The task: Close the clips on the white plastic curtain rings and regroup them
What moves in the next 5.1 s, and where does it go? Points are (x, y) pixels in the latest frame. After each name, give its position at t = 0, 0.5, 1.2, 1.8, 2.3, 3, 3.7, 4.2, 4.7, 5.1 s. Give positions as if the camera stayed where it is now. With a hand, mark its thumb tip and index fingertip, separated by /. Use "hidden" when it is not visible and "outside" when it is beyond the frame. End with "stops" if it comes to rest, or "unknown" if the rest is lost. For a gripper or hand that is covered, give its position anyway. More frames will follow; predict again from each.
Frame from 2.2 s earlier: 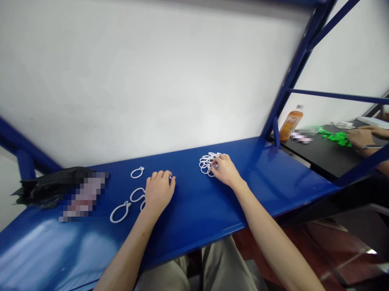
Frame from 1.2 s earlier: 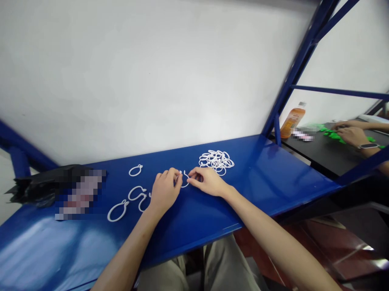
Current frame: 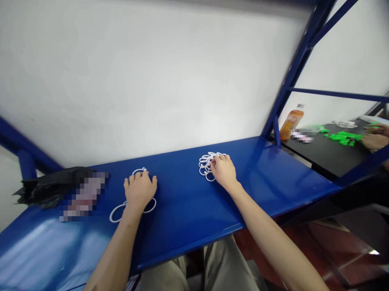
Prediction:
white plastic curtain ring: (139, 173) (162, 175) (186, 188) (185, 182) (211, 158) hidden hidden hidden hidden hidden
white plastic curtain ring: (148, 205) (148, 205) (148, 205) (148, 205) (162, 193) (175, 182) (185, 180) (186, 189) (222, 157) hidden
white plastic curtain ring: (137, 195) (137, 195) (137, 195) (137, 195) (137, 195) (137, 195) (137, 195) (137, 195) (134, 196) (172, 180)
left hand: (153, 176)/(147, 174) (163, 177)/(165, 174) (188, 182)/(186, 179) (181, 177)/(180, 177) (172, 180)/(169, 180) (179, 184)/(178, 180) (184, 175)/(186, 173) (184, 181)/(182, 181) (164, 180)/(158, 179) (181, 182)/(181, 177)
right hand: (213, 162)/(213, 163) (211, 160)/(210, 161) (188, 181)/(188, 185) (190, 177)/(189, 178) (213, 159)/(211, 160) (194, 172)/(193, 173) (187, 176)/(188, 177) (189, 182)/(186, 186) (224, 154)/(222, 154) (225, 155)/(225, 156)

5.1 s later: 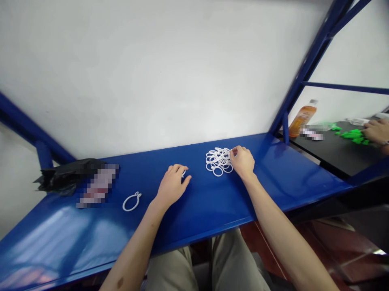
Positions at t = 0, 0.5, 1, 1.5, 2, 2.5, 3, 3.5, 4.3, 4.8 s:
white plastic curtain ring: (182, 173) (186, 173) (196, 176) (197, 180) (197, 183) (198, 179) (229, 165) (229, 166) (227, 176) (227, 176)
white plastic curtain ring: (131, 202) (131, 202) (131, 202) (131, 202) (131, 202) (131, 202) (131, 202) (130, 198) (183, 174) (184, 166)
left hand: (189, 176)/(189, 171) (191, 172)/(193, 172) (194, 171)/(193, 169) (192, 174)/(192, 174) (191, 179)/(191, 181) (194, 174)/(192, 174) (191, 173)/(193, 172) (145, 191)/(140, 184) (183, 171)/(185, 166) (187, 165)/(187, 163)
right hand: (233, 151)/(233, 152) (198, 171)/(195, 166) (196, 170)/(195, 172) (196, 174)/(195, 178) (195, 179)/(194, 182) (196, 175)/(192, 174) (230, 163)/(229, 162) (228, 164)/(227, 165) (226, 163)/(224, 164) (187, 171)/(190, 167)

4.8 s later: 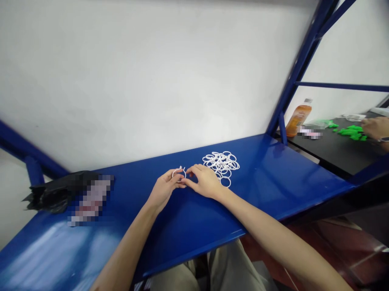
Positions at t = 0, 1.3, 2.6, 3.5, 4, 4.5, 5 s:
white plastic curtain ring: (179, 175) (189, 181) (235, 171) (234, 174) (234, 176) (234, 178) hidden
left hand: (183, 173)/(183, 170) (185, 175)/(185, 175) (186, 181)/(187, 180) (187, 184)/(188, 185) stops
right hand: (183, 179)/(187, 175) (184, 192)/(184, 173) (229, 175)/(226, 164) (236, 178)/(230, 166) (235, 175)/(233, 168) (236, 174)/(233, 169) (217, 163)/(218, 154)

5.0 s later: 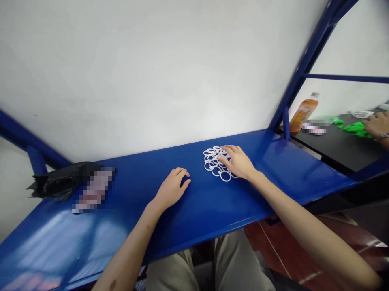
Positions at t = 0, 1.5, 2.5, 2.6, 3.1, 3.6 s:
white plastic curtain ring: (226, 175) (226, 175) (220, 182) stops
right hand: (218, 157)/(220, 148) (208, 161)/(216, 146) (202, 168)/(199, 159) (203, 168)/(200, 160) (212, 156)/(218, 147) (213, 154)/(218, 149)

